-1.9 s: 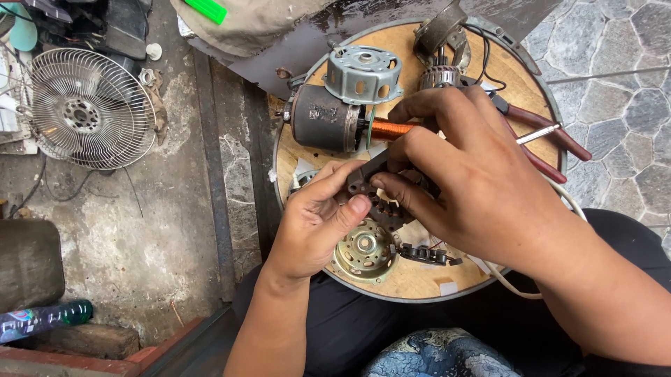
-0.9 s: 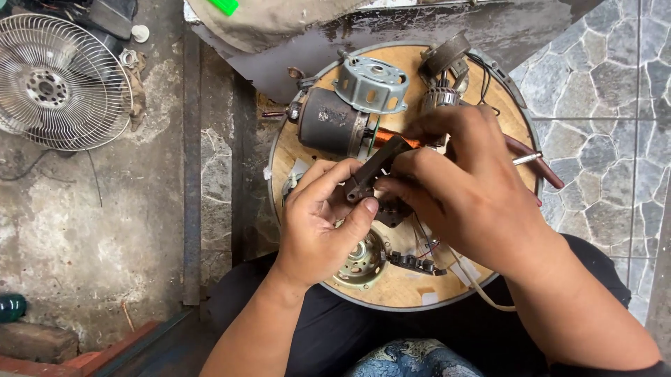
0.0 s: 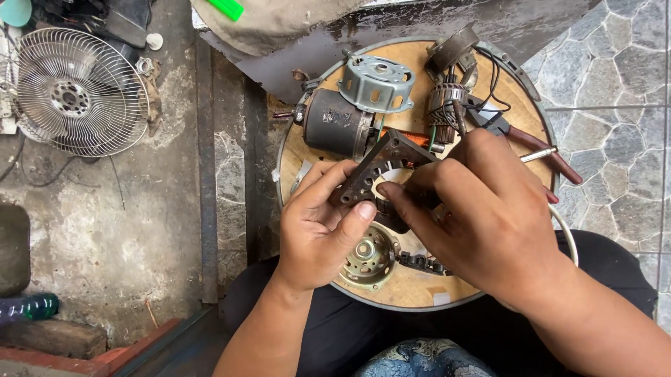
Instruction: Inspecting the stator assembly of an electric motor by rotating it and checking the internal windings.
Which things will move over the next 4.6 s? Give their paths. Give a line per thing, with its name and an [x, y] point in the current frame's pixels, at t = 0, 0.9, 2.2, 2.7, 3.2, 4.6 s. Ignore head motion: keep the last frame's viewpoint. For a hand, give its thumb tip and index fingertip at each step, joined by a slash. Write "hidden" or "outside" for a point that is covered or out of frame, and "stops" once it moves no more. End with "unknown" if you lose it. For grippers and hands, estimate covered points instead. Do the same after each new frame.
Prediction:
dark square stator core: [391, 180] [403, 181] [389, 167] [390, 168] [390, 168] [392, 183]
left hand: [367, 210]/[365, 167] [377, 216]/[370, 169] [362, 192]/[361, 151] [360, 198]/[359, 153] [365, 198]/[364, 154] [359, 195]/[371, 160]
right hand: [394, 185]/[416, 182] [407, 170]/[452, 113] [427, 200]/[409, 177] [407, 199]/[394, 179] [403, 200]/[391, 187] [400, 202]/[411, 182]

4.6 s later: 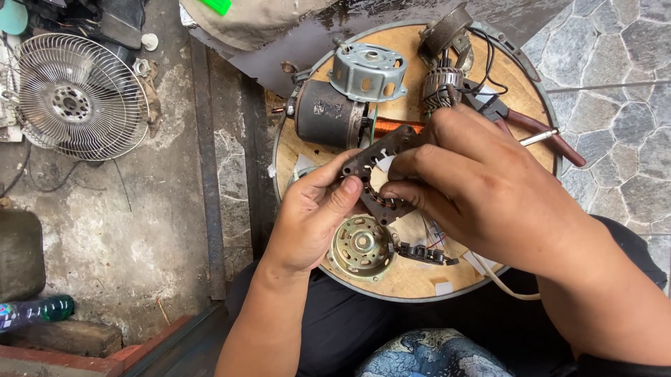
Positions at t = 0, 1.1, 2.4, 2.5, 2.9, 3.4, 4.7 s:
dark square stator core: [386, 174] [386, 166] [391, 157] [386, 147] [375, 141] [372, 143] [390, 134]
left hand: [354, 188]/[366, 152] [369, 190]/[371, 152] [366, 170]/[368, 134] [360, 165]/[360, 131] [352, 159]/[348, 125] [345, 166]/[343, 134] [359, 171]/[357, 130]
right hand: [393, 192]/[402, 171] [389, 174]/[390, 159] [380, 145]/[398, 121] [368, 138]/[383, 92] [389, 149]/[377, 123] [405, 176]/[383, 155] [409, 173]/[379, 131]

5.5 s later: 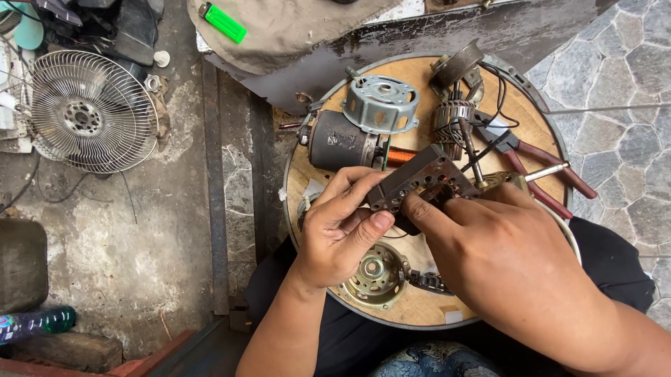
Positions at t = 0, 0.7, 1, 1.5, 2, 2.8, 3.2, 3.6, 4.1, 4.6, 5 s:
dark square stator core: [421, 188] [410, 179] [402, 175] [406, 175] [405, 168] [404, 178] [404, 186] [398, 164] [402, 175] [408, 197] [428, 196]
left hand: [389, 219]/[392, 177] [373, 208]/[376, 164] [361, 201]/[365, 156] [374, 205]/[375, 162] [373, 199]/[373, 152] [379, 197]/[381, 162] [375, 197]/[384, 164] [366, 188]/[367, 148] [380, 197]/[380, 161] [367, 199]/[387, 168] [394, 217]/[401, 169]
right hand: [443, 234]/[413, 192] [426, 220]/[417, 208] [420, 224]/[408, 191] [418, 199]/[409, 173] [423, 195]/[401, 183] [413, 186]/[405, 172] [412, 189]/[412, 170] [418, 209]/[403, 185] [413, 176]/[416, 159] [404, 179]/[414, 137] [419, 189]/[432, 165]

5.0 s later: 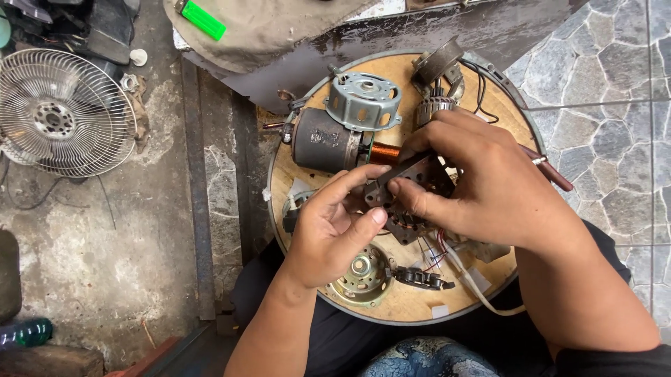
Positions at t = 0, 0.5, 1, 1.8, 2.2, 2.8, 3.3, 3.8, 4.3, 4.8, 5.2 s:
dark square stator core: [411, 196] [410, 199] [415, 201] [398, 189] [395, 191] [391, 181] [387, 184] [388, 179] [398, 183] [400, 183] [389, 184]
left hand: [379, 219]/[384, 170] [389, 227]/[387, 182] [376, 222]/[387, 191] [371, 211]/[372, 182] [365, 212]/[371, 183] [364, 206]/[361, 171] [365, 211]/[354, 178] [361, 209]/[356, 171] [381, 216]/[372, 178] [383, 214]/[374, 174] [357, 211]/[359, 172]
right hand: [402, 189]/[414, 165] [400, 200]/[405, 168] [400, 203]/[397, 166] [411, 189]/[406, 160] [400, 197]/[391, 180] [411, 207]/[401, 181] [426, 252]/[419, 233] [415, 212]/[394, 181] [401, 205]/[389, 187] [390, 189]/[397, 195] [398, 192]/[395, 184]

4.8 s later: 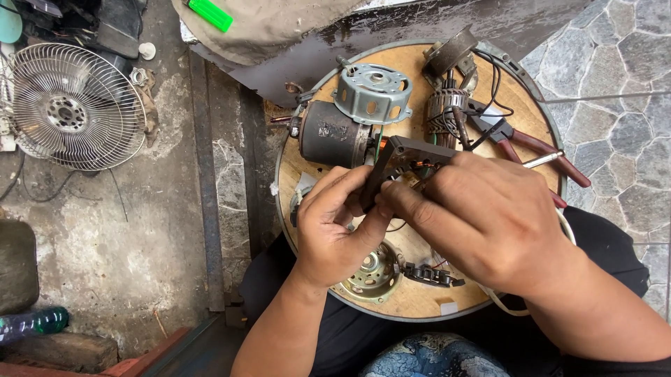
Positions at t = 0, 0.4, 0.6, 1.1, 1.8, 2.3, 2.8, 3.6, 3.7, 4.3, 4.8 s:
dark square stator core: [409, 179] [398, 180] [399, 179] [397, 177] [402, 173] [407, 175] [412, 171] [406, 150] [405, 152] [411, 149] [414, 154]
left hand: [391, 211]/[382, 170] [364, 208]/[367, 167] [365, 207]/[370, 169] [363, 205]/[366, 166] [372, 204]/[374, 170] [378, 210]/[379, 176] [377, 204]/[381, 170] [384, 189]/[380, 147] [384, 192]/[379, 150] [382, 190]/[377, 137] [388, 195]/[388, 147]
right hand: [398, 186]/[406, 192] [407, 189]/[404, 181] [411, 191]/[412, 195] [419, 210]/[392, 184] [419, 207]/[393, 176] [419, 216]/[401, 176] [424, 220]/[410, 178] [424, 201]/[411, 158] [433, 200]/[416, 170] [416, 177]/[420, 153] [429, 165]/[435, 152]

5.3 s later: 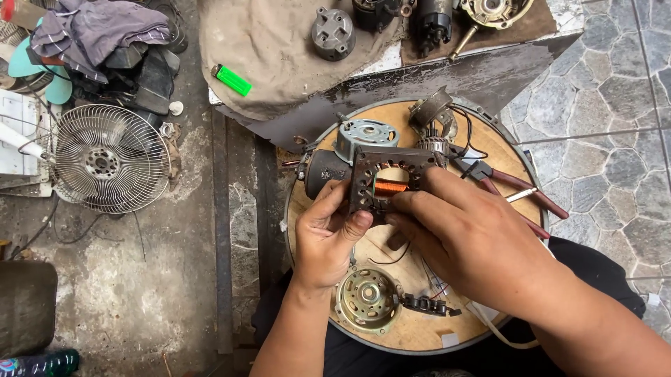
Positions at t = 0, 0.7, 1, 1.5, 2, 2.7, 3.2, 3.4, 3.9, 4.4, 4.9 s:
dark square stator core: [391, 183] [396, 201] [395, 211] [402, 247] [387, 249] [401, 273] [402, 270] [398, 269] [386, 275] [386, 278] [381, 273]
left hand: [369, 217]/[370, 182] [373, 221]/[381, 191] [378, 229]/[385, 197] [370, 243]/[384, 219] [360, 257]/[369, 227] [374, 278]/[384, 247] [379, 291]/[377, 249] [378, 285]/[375, 252] [366, 287]/[362, 252] [366, 295]/[367, 260] [361, 297]/[364, 258]
right hand: [399, 227]/[397, 208] [395, 195]/[402, 171] [387, 225]/[399, 210] [400, 264]/[400, 241] [412, 285]/[417, 269] [396, 256]/[407, 242] [389, 263]/[404, 224] [384, 263]/[395, 224] [401, 288]/[397, 279] [395, 307]/[397, 284] [401, 318]/[374, 271]

